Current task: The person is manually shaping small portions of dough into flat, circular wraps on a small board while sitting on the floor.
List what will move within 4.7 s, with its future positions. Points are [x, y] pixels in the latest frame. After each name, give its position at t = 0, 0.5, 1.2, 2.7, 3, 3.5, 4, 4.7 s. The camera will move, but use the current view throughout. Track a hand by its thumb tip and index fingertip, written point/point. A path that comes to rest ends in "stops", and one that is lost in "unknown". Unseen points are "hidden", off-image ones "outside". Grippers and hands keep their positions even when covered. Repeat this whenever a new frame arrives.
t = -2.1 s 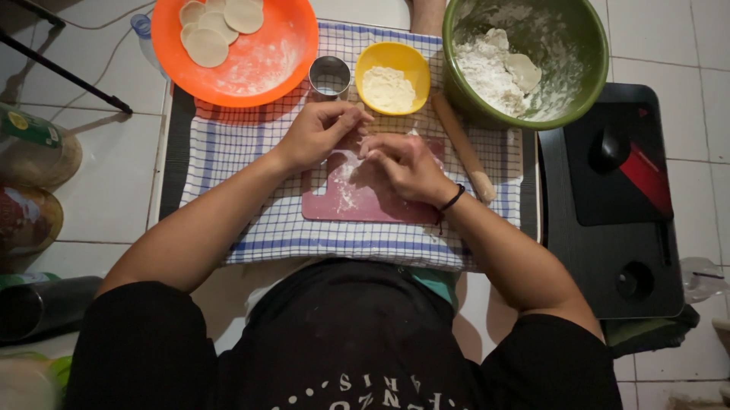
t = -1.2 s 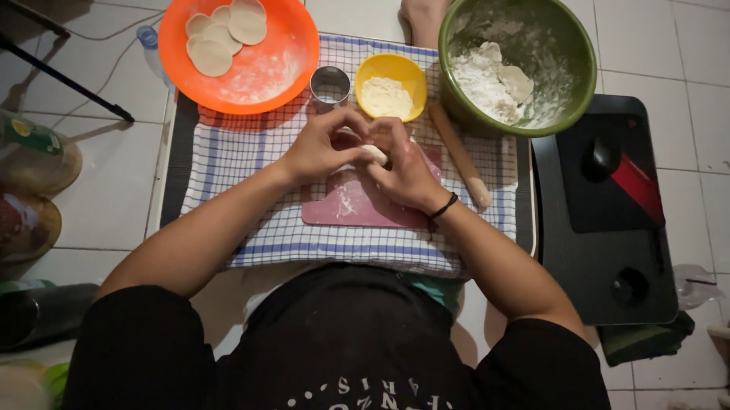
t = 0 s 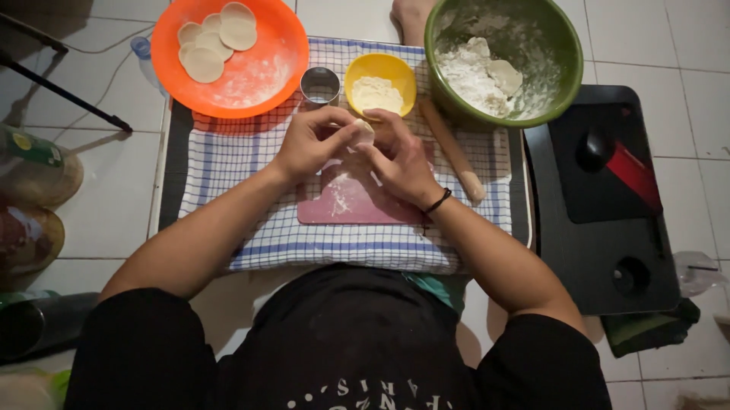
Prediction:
small piece of dough: [363, 132] [356, 151] [357, 144] [360, 141] [364, 142] [361, 141] [354, 138] [354, 158]
left hand: [359, 133]/[359, 128] [361, 145]/[359, 138] [355, 139]/[361, 126] [356, 143]/[355, 141] [355, 142]/[356, 138] [358, 145]/[355, 139] [358, 141]/[358, 135] [364, 173]/[360, 159]
right hand: [354, 147]/[362, 112] [350, 162]/[351, 124] [363, 153]/[364, 111] [360, 154]/[363, 113] [354, 156]/[359, 115] [356, 156]/[355, 120] [352, 156]/[357, 122] [355, 185]/[351, 133]

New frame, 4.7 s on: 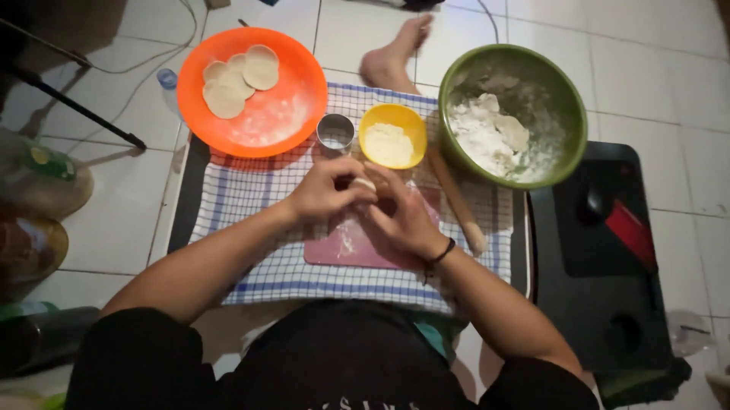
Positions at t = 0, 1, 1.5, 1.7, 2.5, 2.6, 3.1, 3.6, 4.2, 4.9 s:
small piece of dough: [364, 186] [365, 190] [366, 192] [369, 167] [374, 157] [375, 154] [375, 156] [382, 151] [378, 150] [375, 145]
left hand: [372, 199]/[368, 186] [379, 235]/[380, 237] [366, 188]/[368, 180] [369, 169]/[370, 157] [381, 167]/[379, 149] [382, 166]/[376, 151] [377, 160]/[375, 154] [377, 152]/[377, 150] [374, 150]/[373, 150] [376, 151]/[378, 136]
right hand: [363, 211]/[363, 164] [380, 248]/[381, 209] [368, 201]/[366, 161] [372, 177]/[372, 133] [374, 175]/[374, 125] [373, 173]/[375, 124] [374, 171]/[373, 122] [371, 164]/[370, 117] [374, 164]/[376, 121] [381, 160]/[388, 114]

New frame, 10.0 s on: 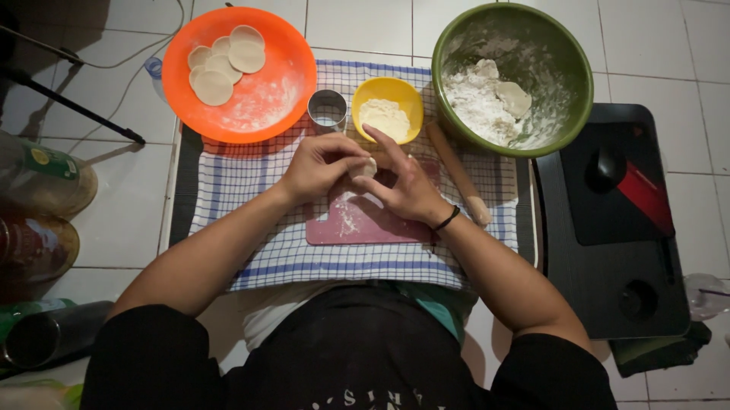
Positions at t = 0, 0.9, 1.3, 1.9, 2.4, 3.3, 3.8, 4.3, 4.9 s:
right hand: [357, 184]/[361, 123] [367, 173]/[366, 126] [361, 180]/[360, 129] [364, 179]/[358, 126] [362, 177]/[362, 126] [362, 184]/[352, 134] stops

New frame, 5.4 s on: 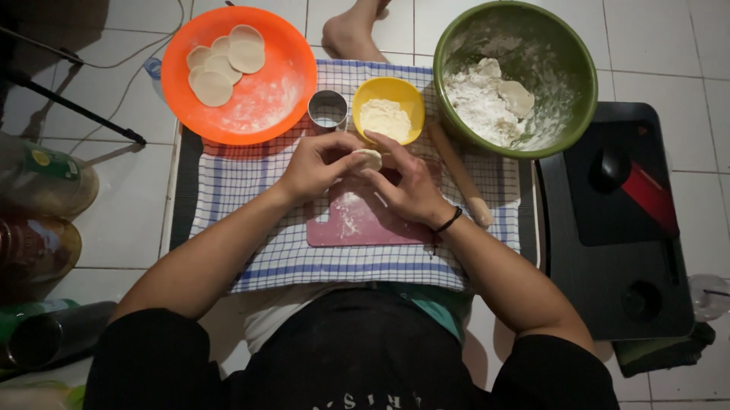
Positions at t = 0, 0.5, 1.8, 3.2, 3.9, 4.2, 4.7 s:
left hand: [365, 160]/[365, 155] [368, 164]/[367, 154] [365, 171]/[364, 169] [368, 167]/[369, 156] [368, 161]/[370, 162] [365, 156]/[366, 136] [373, 176]/[377, 140]
right hand: [360, 175]/[359, 131] [366, 168]/[374, 177] [362, 188]/[376, 196] [362, 183]/[382, 195] [366, 180]/[382, 191] [373, 165]/[385, 182] [382, 162]/[383, 185]

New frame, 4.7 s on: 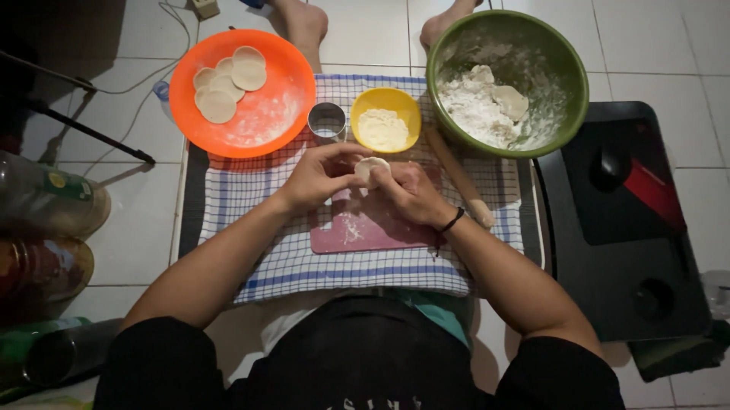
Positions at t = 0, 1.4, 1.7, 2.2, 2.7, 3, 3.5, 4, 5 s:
small piece of dough: [372, 171] [370, 164] [365, 167] [367, 166] [362, 163] [357, 171] [372, 168] [368, 180] [374, 171]
left hand: [368, 185]/[371, 149] [356, 167]/[356, 158] [356, 163]/[359, 162] [364, 177]/[365, 171] [362, 173]/[361, 165] [361, 175]/[359, 145] [345, 149]/[352, 148] stops
right hand: [376, 170]/[379, 193] [374, 170]/[374, 171] [369, 173]/[369, 171] [370, 174]/[369, 170] [358, 187]/[354, 160] [356, 184]/[355, 156] [376, 160]/[358, 169] [364, 184]/[352, 171] [363, 179]/[359, 176]

